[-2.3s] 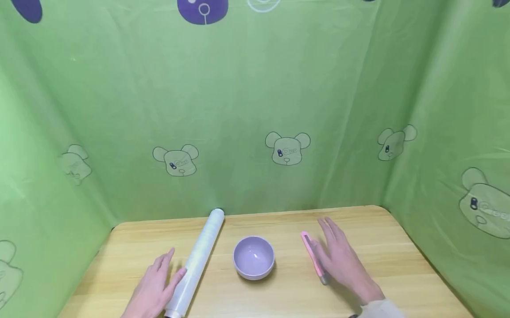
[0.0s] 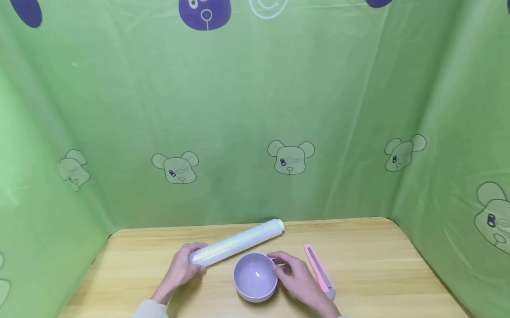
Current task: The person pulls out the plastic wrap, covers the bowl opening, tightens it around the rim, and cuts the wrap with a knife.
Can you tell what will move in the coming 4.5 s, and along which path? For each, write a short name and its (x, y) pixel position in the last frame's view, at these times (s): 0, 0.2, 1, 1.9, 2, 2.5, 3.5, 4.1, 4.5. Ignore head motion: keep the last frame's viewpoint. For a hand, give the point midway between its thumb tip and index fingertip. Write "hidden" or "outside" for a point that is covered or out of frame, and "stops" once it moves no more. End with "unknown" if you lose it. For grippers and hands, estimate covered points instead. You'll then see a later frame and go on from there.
roll of plastic wrap: (237, 244) (243, 240) (253, 236) stops
left hand: (218, 256) (221, 250) (230, 237) (229, 237) (229, 237) (231, 234) (267, 229) stops
right hand: (282, 259) (281, 260) (279, 260) (285, 230) (285, 230) (285, 226) (284, 222) stops

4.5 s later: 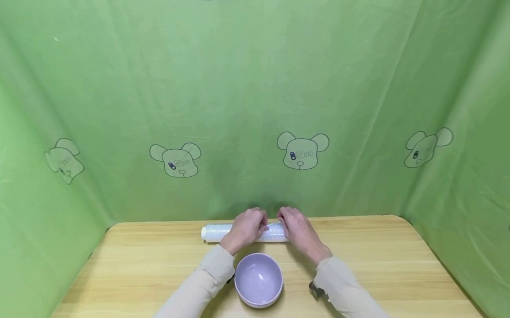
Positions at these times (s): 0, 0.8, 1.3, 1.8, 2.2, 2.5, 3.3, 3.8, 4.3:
left hand: (277, 225) (272, 227) (268, 224) (259, 224) (256, 226) (249, 223) (237, 223) (238, 224) (233, 223)
right hand: (291, 219) (284, 221) (278, 223) (276, 222) (272, 221) (271, 223) (277, 225) (292, 224) (294, 223)

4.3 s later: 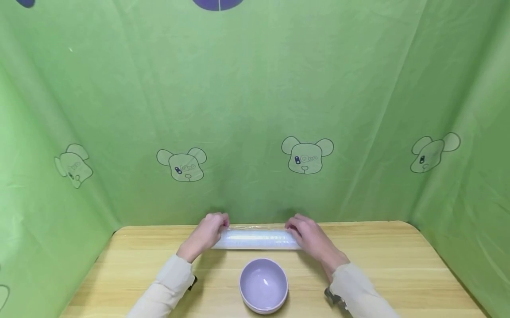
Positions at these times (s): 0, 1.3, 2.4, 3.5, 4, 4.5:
left hand: (238, 227) (233, 230) (234, 222) (232, 209) (231, 204) unknown
right hand: (298, 228) (301, 228) (306, 224) (309, 212) (309, 206) unknown

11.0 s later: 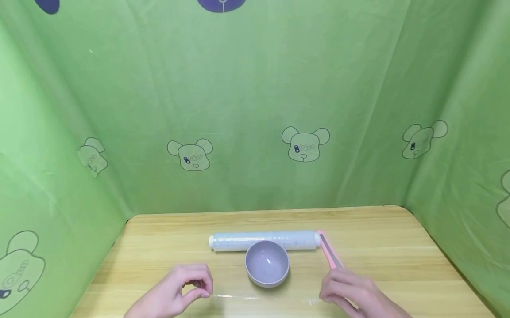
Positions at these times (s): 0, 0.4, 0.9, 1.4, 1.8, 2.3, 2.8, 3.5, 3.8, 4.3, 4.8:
left hand: (223, 291) (227, 304) (230, 313) (232, 310) (232, 297) (237, 277) (242, 267) (249, 262) (255, 261) (259, 258) (264, 265)
right hand: (335, 297) (332, 307) (328, 317) (323, 316) (321, 307) (317, 288) (311, 274) (303, 265) (301, 265) (299, 266) (306, 260)

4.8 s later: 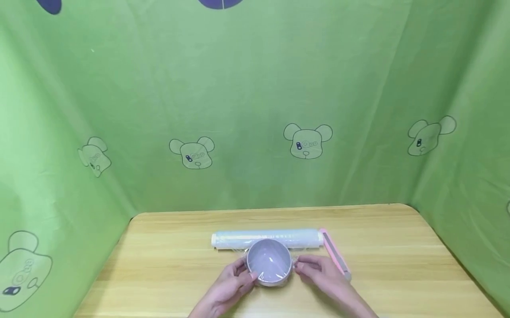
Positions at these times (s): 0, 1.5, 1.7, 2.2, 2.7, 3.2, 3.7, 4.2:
roll of plastic wrap: (267, 238) (273, 238) (279, 242) (293, 255) stops
purple bowl: (269, 262) (263, 257) (260, 254) (263, 252) stops
left hand: (266, 263) (257, 253) (253, 247) (257, 236) (260, 231) (267, 249) stops
right hand: (309, 259) (309, 235) (312, 245) (314, 260) (314, 256) (311, 239) (305, 241) (306, 239)

